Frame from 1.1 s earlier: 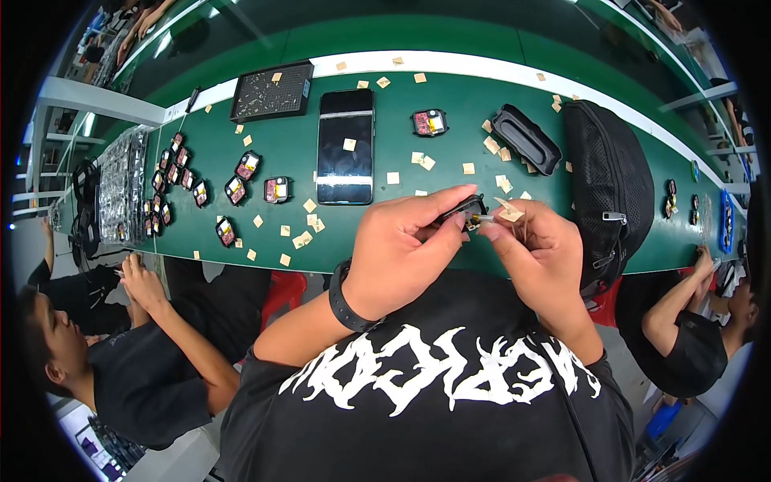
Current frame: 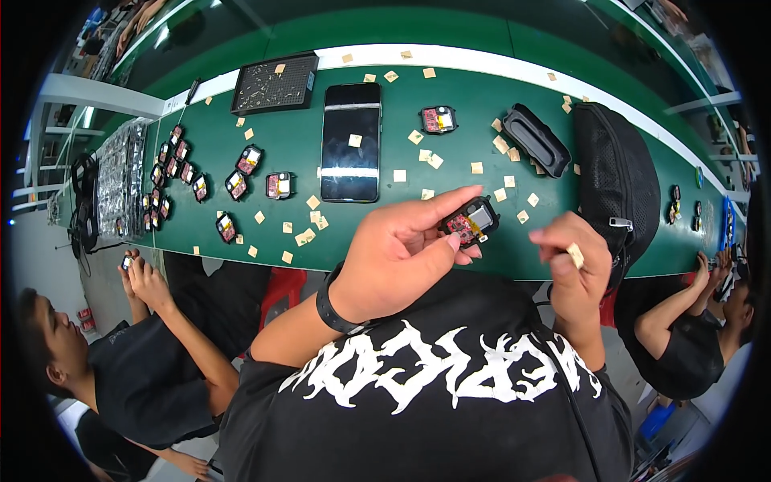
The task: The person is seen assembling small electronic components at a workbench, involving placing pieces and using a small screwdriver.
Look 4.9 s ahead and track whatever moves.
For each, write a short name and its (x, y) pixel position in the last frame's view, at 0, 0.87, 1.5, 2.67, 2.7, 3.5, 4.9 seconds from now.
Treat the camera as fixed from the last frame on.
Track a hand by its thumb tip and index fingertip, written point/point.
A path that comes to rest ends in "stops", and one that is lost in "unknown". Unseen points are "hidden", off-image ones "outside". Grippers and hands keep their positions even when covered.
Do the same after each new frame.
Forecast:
black watch module with red circuit board: (469, 222) (300, 191) hidden (214, 187) stops
black watch module with red circuit board: hidden hidden (684, 219) (677, 202) (680, 201) (481, 197) (442, 183)
black watch module with red circuit board: hidden hidden (683, 200) hidden hidden (497, 176) (495, 180)
left hand: (453, 241)/(475, 192) (297, 197)/(290, 175) (195, 181)/(185, 179) (330, 179)/(326, 167) (344, 183)/(340, 169) (460, 215)/(457, 182) (440, 196)/(429, 166)
right hand: (544, 257)/(535, 241) (623, 278)/(596, 271) (678, 224)/(671, 236) (666, 192)/(675, 188) (669, 193)/(678, 188) (472, 218)/(473, 172) (476, 235)/(477, 233)

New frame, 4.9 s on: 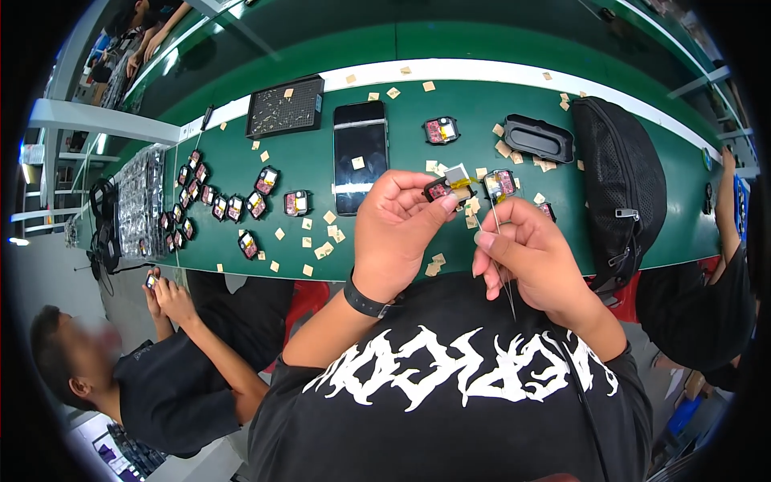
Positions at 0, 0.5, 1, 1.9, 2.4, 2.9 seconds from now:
black watch module with red circuit board: (447, 190) (460, 201) (463, 208) (460, 208) (466, 220) (400, 227)
small tan adhesive backing paper: hidden hidden (531, 190) (501, 233) hidden hidden
left hand: (447, 202)/(435, 176) (456, 212)/(452, 184) (452, 214)/(450, 191) (457, 216)/(451, 202) (462, 236)/(461, 218) (409, 231)/(410, 212)
right hand: (483, 237)/(485, 235) (482, 225)/(488, 225) (508, 220)/(514, 184) (485, 222)/(485, 213) (481, 213)/(498, 211) (466, 215)/(467, 223)

